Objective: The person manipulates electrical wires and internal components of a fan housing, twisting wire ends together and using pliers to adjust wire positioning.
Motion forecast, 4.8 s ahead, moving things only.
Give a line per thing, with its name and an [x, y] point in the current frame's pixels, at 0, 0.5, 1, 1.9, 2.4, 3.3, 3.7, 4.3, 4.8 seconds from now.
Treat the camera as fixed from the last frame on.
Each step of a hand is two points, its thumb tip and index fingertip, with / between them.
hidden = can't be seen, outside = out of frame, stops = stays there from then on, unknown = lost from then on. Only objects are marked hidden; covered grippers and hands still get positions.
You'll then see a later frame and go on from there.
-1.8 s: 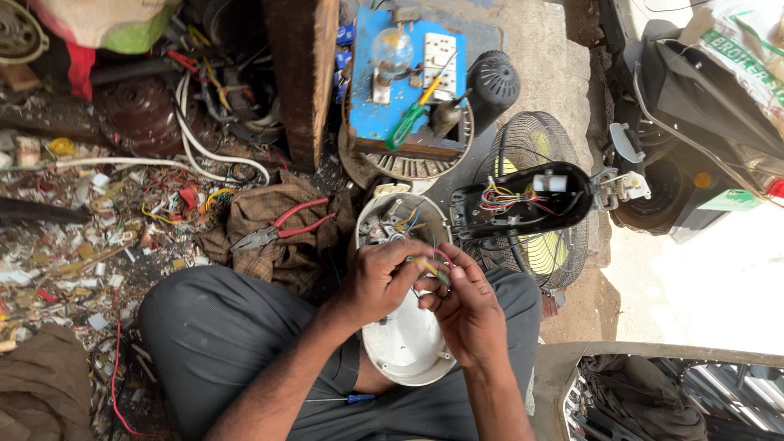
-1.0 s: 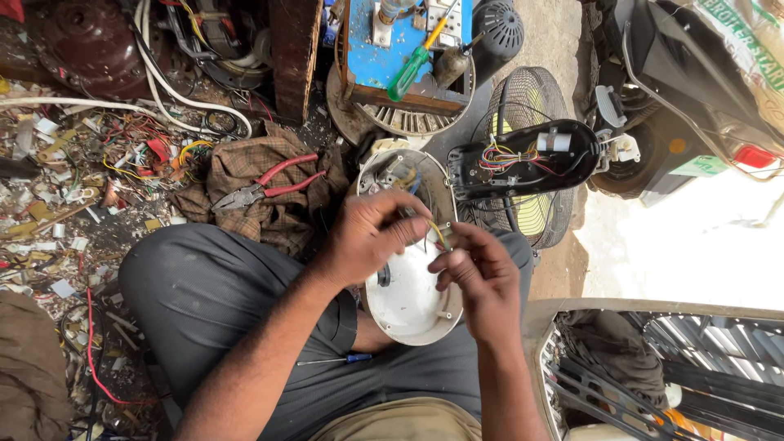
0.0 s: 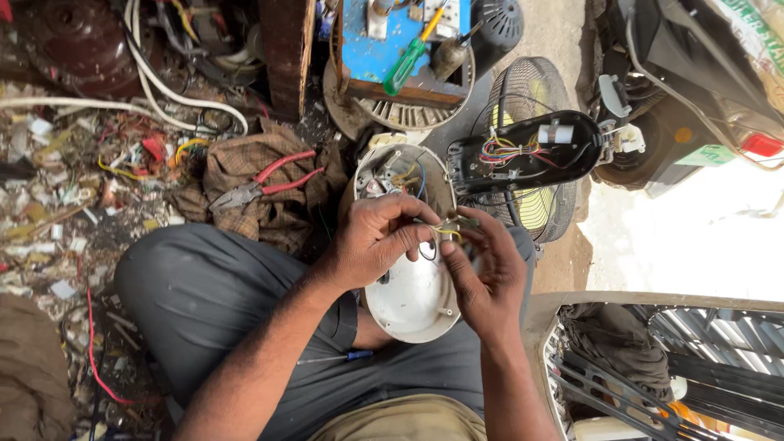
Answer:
thin coloured fan motor wires with grey sleeves: [446, 229] [442, 238] [448, 235] [441, 230] [453, 242] [465, 242] [463, 239] [462, 230] [454, 239]
left hand: [429, 234]/[434, 224] [431, 236]/[436, 225] [424, 240]/[431, 236] [416, 236]/[424, 212] [417, 226]/[428, 201] [430, 230]/[431, 184] [434, 236]/[444, 206] [432, 234]/[440, 219] [442, 250]/[445, 231]
right hand: [453, 252]/[468, 222] [455, 236]/[443, 224] [472, 226]/[475, 211] [454, 247]/[453, 230] [480, 244]/[468, 244] [500, 236]/[483, 249] [467, 253]/[478, 255] [475, 243]/[470, 232] [461, 250]/[456, 236]

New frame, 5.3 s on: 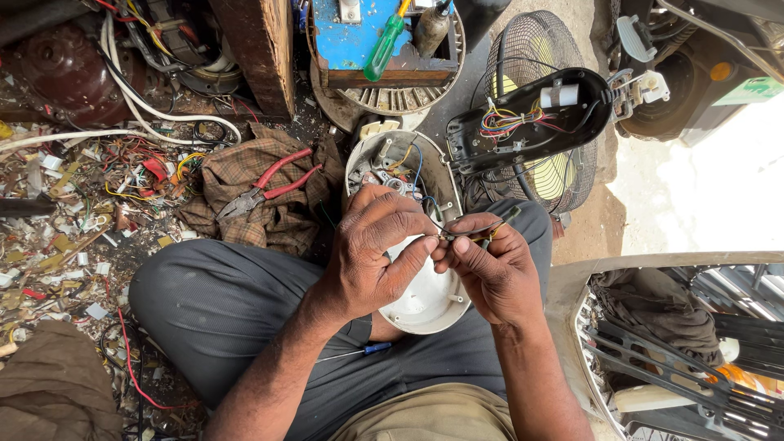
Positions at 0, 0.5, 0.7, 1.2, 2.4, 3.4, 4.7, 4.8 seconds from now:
thin coloured fan motor wires with grey sleeves: [448, 235] [449, 221] [433, 216] [446, 226] [446, 227] [441, 239] [458, 246] [465, 243]
left hand: [431, 240]/[431, 232] [416, 218]/[411, 214] [424, 234]/[417, 225] [428, 234]/[426, 206] [429, 231]/[428, 217] [422, 237]/[424, 226] [431, 248]/[435, 236] [438, 247]/[443, 233]
right hand: [464, 241]/[456, 229] [483, 233]/[508, 183] [443, 260]/[448, 229] [453, 237]/[451, 220] [450, 237]/[450, 217] [433, 247]/[432, 234] [600, 245]/[635, 218] [597, 240]/[631, 211]

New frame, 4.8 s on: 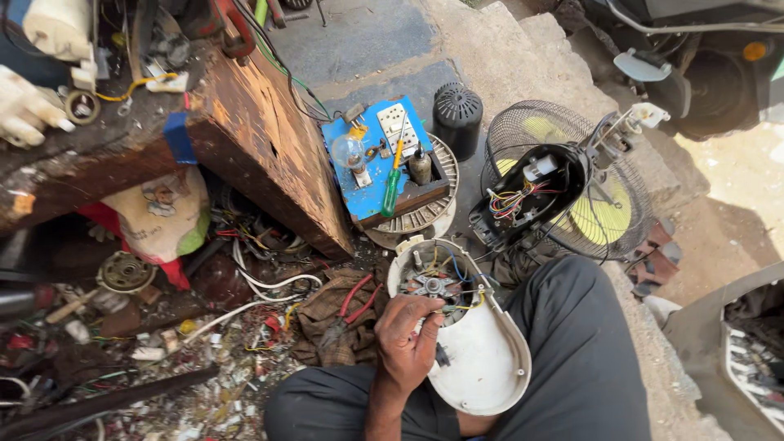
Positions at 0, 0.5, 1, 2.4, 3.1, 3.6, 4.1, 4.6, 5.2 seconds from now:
thin coloured fan motor wires with grey sleeves: [456, 306] [442, 295] [451, 296] [458, 298] [450, 292] [451, 294] [450, 293] stops
left hand: [438, 314]/[435, 303] [419, 300]/[418, 290] [434, 305]/[433, 294] [446, 302]/[442, 293] [440, 295]/[432, 287] [445, 296]/[438, 288] [445, 296]/[436, 287] [445, 298]/[436, 289] [430, 295]/[422, 285]
right hand: [567, 275]/[588, 244] [581, 282]/[600, 252] [576, 273]/[593, 245] [457, 304]/[451, 284] [460, 295]/[458, 288] [453, 300]/[453, 290] [455, 297]/[455, 287] [451, 301]/[450, 289] [452, 304]/[454, 278]

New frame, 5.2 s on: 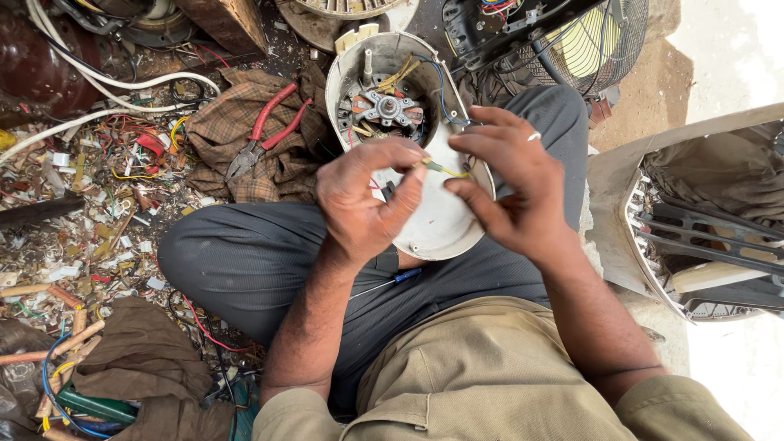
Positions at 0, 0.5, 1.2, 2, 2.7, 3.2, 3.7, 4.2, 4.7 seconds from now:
thin coloured fan motor wires with grey sleeves: [441, 169] [452, 185] [447, 183] [444, 177] [449, 172] [452, 175] [440, 157] [441, 162] [434, 165]
left hand: [418, 168]/[409, 154] [423, 187]/[425, 179] [436, 184]/[436, 169] [431, 172]/[429, 165] [441, 171]/[435, 165] [444, 174]/[438, 160] [413, 152]/[407, 140] [420, 167]/[419, 159] [422, 168]/[416, 168]
right hand: [448, 185]/[460, 147] [486, 185]/[482, 167] [457, 187]/[457, 174] [445, 177]/[456, 164] [457, 166]/[461, 164] [453, 172]/[455, 151] [473, 158]/[469, 142] [456, 166]/[460, 157] [452, 166]/[452, 157]

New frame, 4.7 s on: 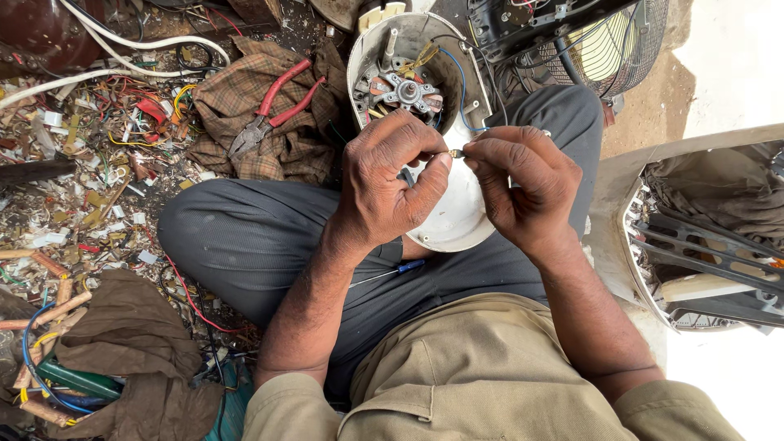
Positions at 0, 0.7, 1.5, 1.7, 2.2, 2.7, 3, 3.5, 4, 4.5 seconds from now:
thin coloured fan motor wires with grey sleeves: [456, 153] [462, 169] [460, 177] [463, 179] [465, 151] [471, 157] [455, 137] [449, 138] [448, 140] [428, 137]
left hand: [444, 155]/[439, 154] [427, 146]/[427, 130] [445, 173]/[447, 163] [459, 186]/[460, 173] [459, 162]/[458, 145] [462, 167]/[460, 151] [440, 147]/[439, 135] [437, 145]/[434, 138] [434, 147]/[431, 139] [405, 133]/[410, 112]
right hand: [473, 156]/[475, 147] [511, 128]/[510, 102] [481, 143]/[498, 116] [479, 142]/[486, 127] [492, 134]/[492, 121] [489, 144]/[476, 134] [475, 140]/[467, 118] [460, 141]/[463, 128] [459, 143]/[468, 133] [445, 149]/[445, 139]

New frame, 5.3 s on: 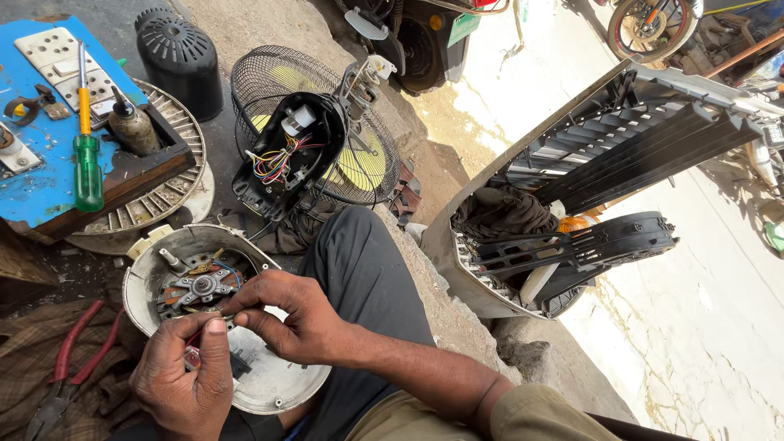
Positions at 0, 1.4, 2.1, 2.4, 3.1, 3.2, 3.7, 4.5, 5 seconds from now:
left hand: [218, 321]/[210, 317] [225, 318]/[219, 318] [231, 320]/[228, 315] [232, 318]/[229, 315] [228, 330]/[226, 318] [225, 334]/[225, 319] [209, 329]/[209, 321] [225, 334]/[223, 322] [209, 337]/[207, 329]
right hand: [238, 321]/[231, 311] [244, 318]/[238, 308] [245, 325]/[242, 309] [245, 325]/[242, 310] [251, 332]/[240, 314] [252, 330]/[244, 314] [253, 321]/[248, 307] [244, 329]/[234, 320] [240, 336]/[237, 320]

